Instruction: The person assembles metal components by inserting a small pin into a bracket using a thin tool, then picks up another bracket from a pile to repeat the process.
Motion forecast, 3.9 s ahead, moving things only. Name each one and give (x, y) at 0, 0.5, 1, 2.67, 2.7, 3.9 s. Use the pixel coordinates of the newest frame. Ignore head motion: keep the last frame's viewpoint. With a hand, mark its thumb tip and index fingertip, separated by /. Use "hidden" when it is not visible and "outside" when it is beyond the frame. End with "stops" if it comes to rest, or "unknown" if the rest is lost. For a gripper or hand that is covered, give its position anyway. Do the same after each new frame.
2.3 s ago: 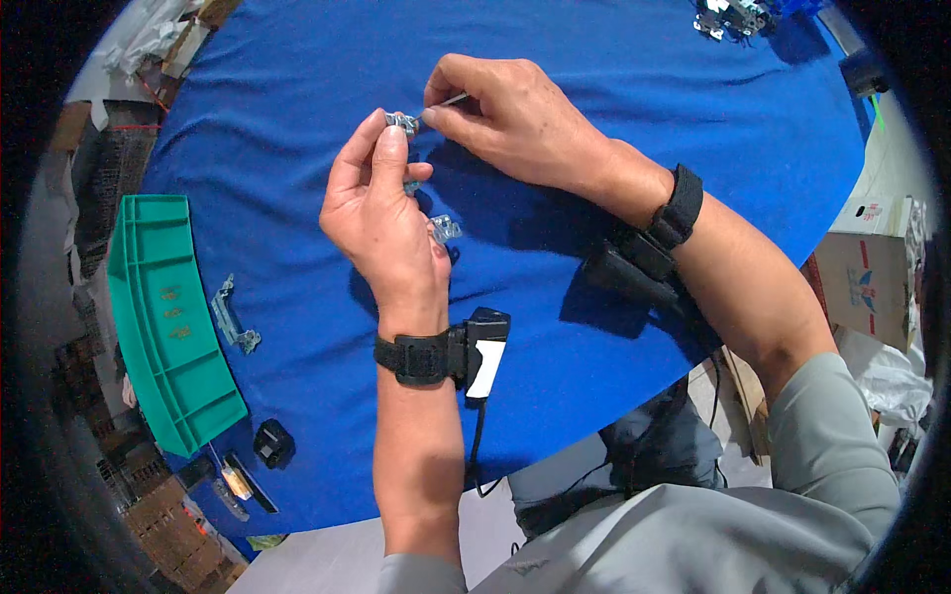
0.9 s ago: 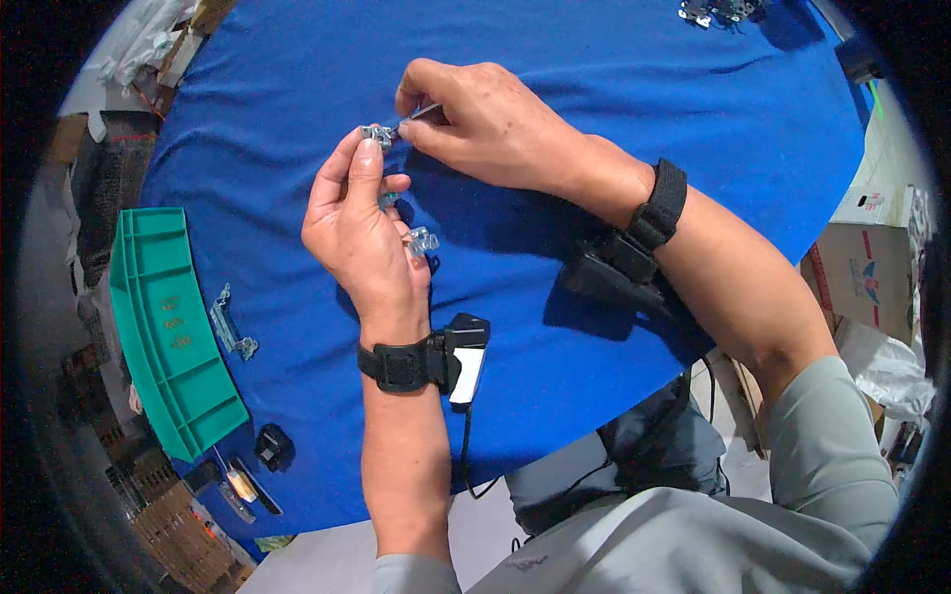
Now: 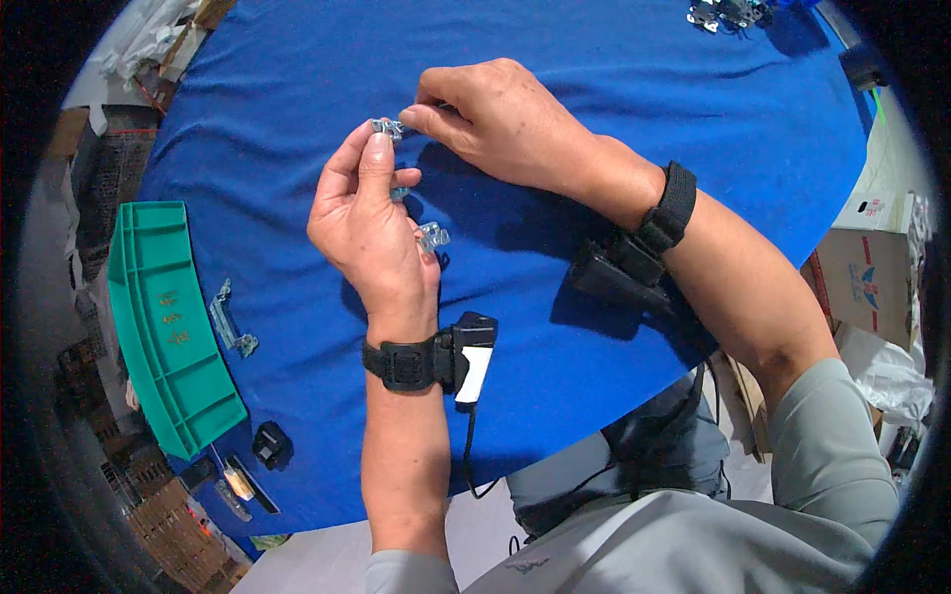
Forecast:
right hand: (412, 123)/(437, 113) (407, 119)/(425, 107) (412, 110)/(420, 96) (407, 109)/(428, 107) stops

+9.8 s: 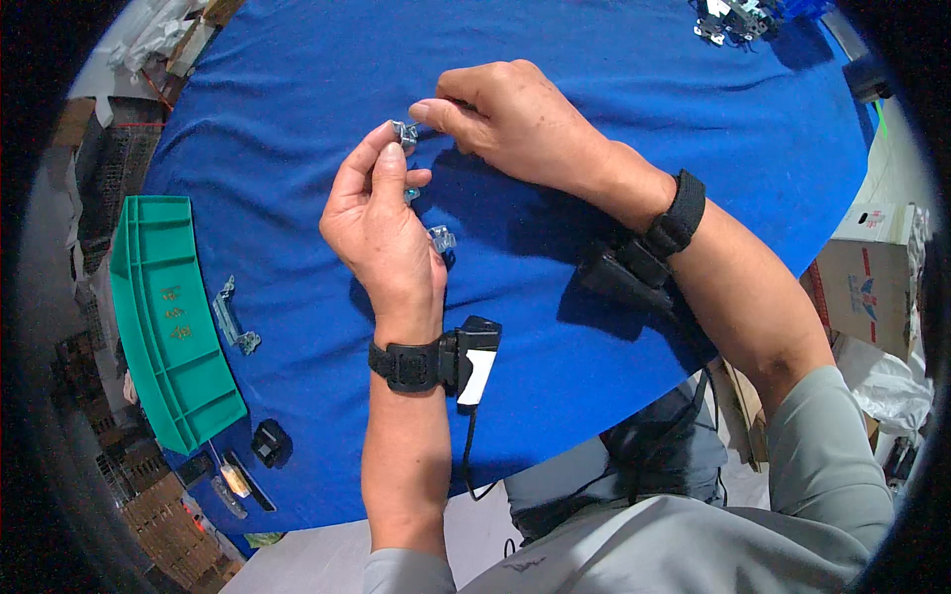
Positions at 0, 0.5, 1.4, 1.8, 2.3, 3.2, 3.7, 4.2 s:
right hand: (424, 116)/(448, 113) (422, 117)/(433, 106) (421, 118)/(433, 104) (414, 118)/(429, 97) (414, 121)/(429, 101) (412, 117)/(443, 115) stops

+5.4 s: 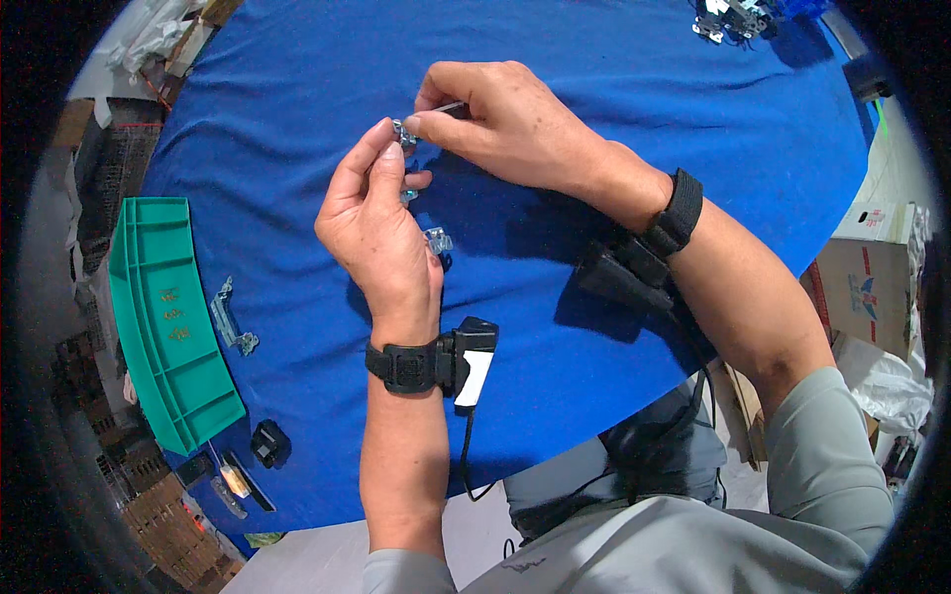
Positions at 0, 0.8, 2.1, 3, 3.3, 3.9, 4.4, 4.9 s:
tangled pile of metal brackets: (731, 18) (731, 18) (731, 18) (731, 18) (731, 18) (731, 18) (731, 18) outside
right hand: (410, 119)/(440, 120) (410, 119)/(435, 117) (410, 118)/(431, 111) (406, 119)/(427, 113) (409, 125)/(432, 120) (410, 125)/(438, 126) (440, 93)/(454, 90) outside

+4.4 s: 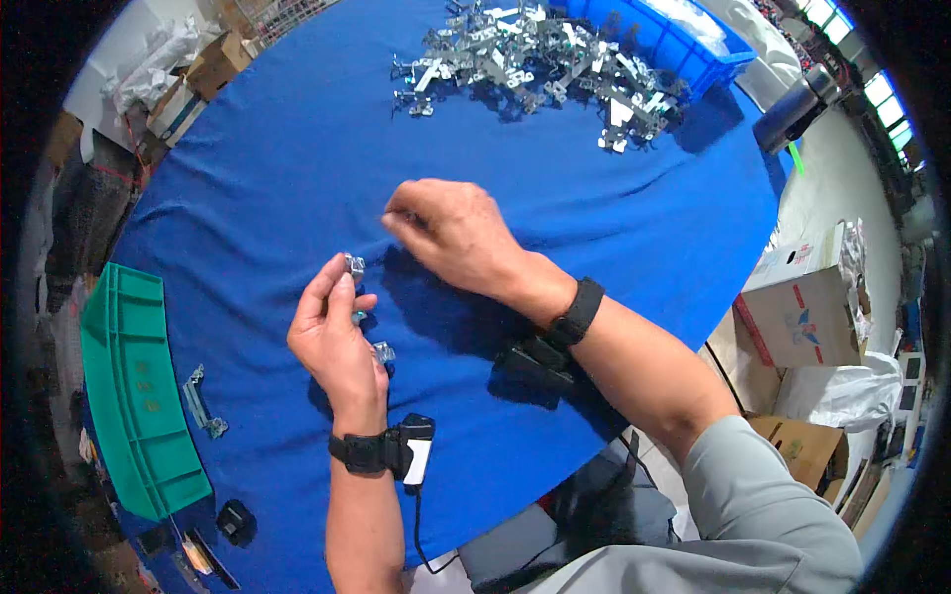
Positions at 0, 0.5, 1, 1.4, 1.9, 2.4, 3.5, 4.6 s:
gray metal bracket: (361, 315) (372, 311) (370, 313) (374, 314) (281, 347) hidden (204, 376) (204, 376)
tangled pile of metal brackets: (542, 62) (532, 55) (528, 53) (531, 75) (527, 74) (543, 70) (516, 73) (509, 76)
left hand: (341, 274)/(337, 255) (358, 269)/(354, 250) (357, 268)/(354, 251) (362, 271)/(359, 252) (266, 308)/(267, 289) (210, 337)/(206, 320) (409, 295)/(418, 277) (400, 290)/(404, 267)
right hand: (389, 223)/(400, 219) (497, 99)/(502, 86) (521, 118)/(526, 111) (545, 184)/(558, 180) (574, 162)/(580, 158) (569, 161)/(571, 153) (577, 133)/(582, 133) (532, 134)/(528, 133)

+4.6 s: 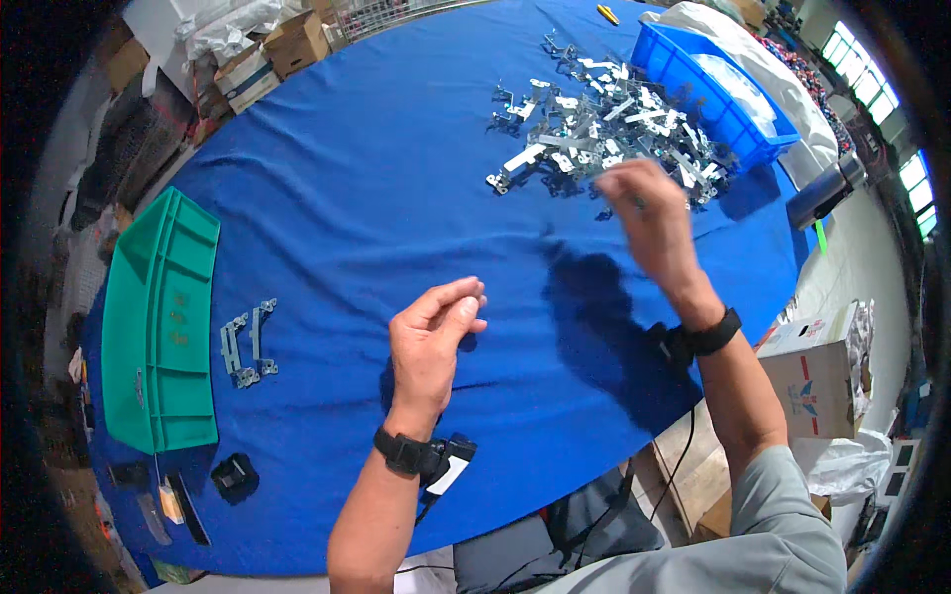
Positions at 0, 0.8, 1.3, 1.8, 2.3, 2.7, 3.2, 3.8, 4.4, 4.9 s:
thin metal tool: hidden hidden (430, 259) (434, 254) (456, 244) (459, 242) (460, 248) (456, 251) (462, 250) hidden
gray metal bracket: (612, 190) (420, 312) (421, 317) (419, 312) (412, 310) (409, 311) (409, 315) (413, 311) stops
left hand: (473, 298)/(480, 280) (412, 279)/(410, 260) (412, 280)/(414, 256) (416, 262)/(407, 249) (414, 262)/(407, 254) (409, 264)/(406, 257) (403, 267)/(402, 258) (415, 262)/(410, 252) (415, 257)/(407, 248) (417, 264)/(415, 252)
right hand: (608, 188)/(605, 186) (435, 325)/(437, 317) (441, 255)/(439, 263) (442, 255)/(445, 250) (441, 251)/(445, 242) (447, 249)/(446, 243) (452, 252)/(457, 247) (446, 259)/(447, 251) (456, 248)/(468, 247) (455, 252)/(461, 250)

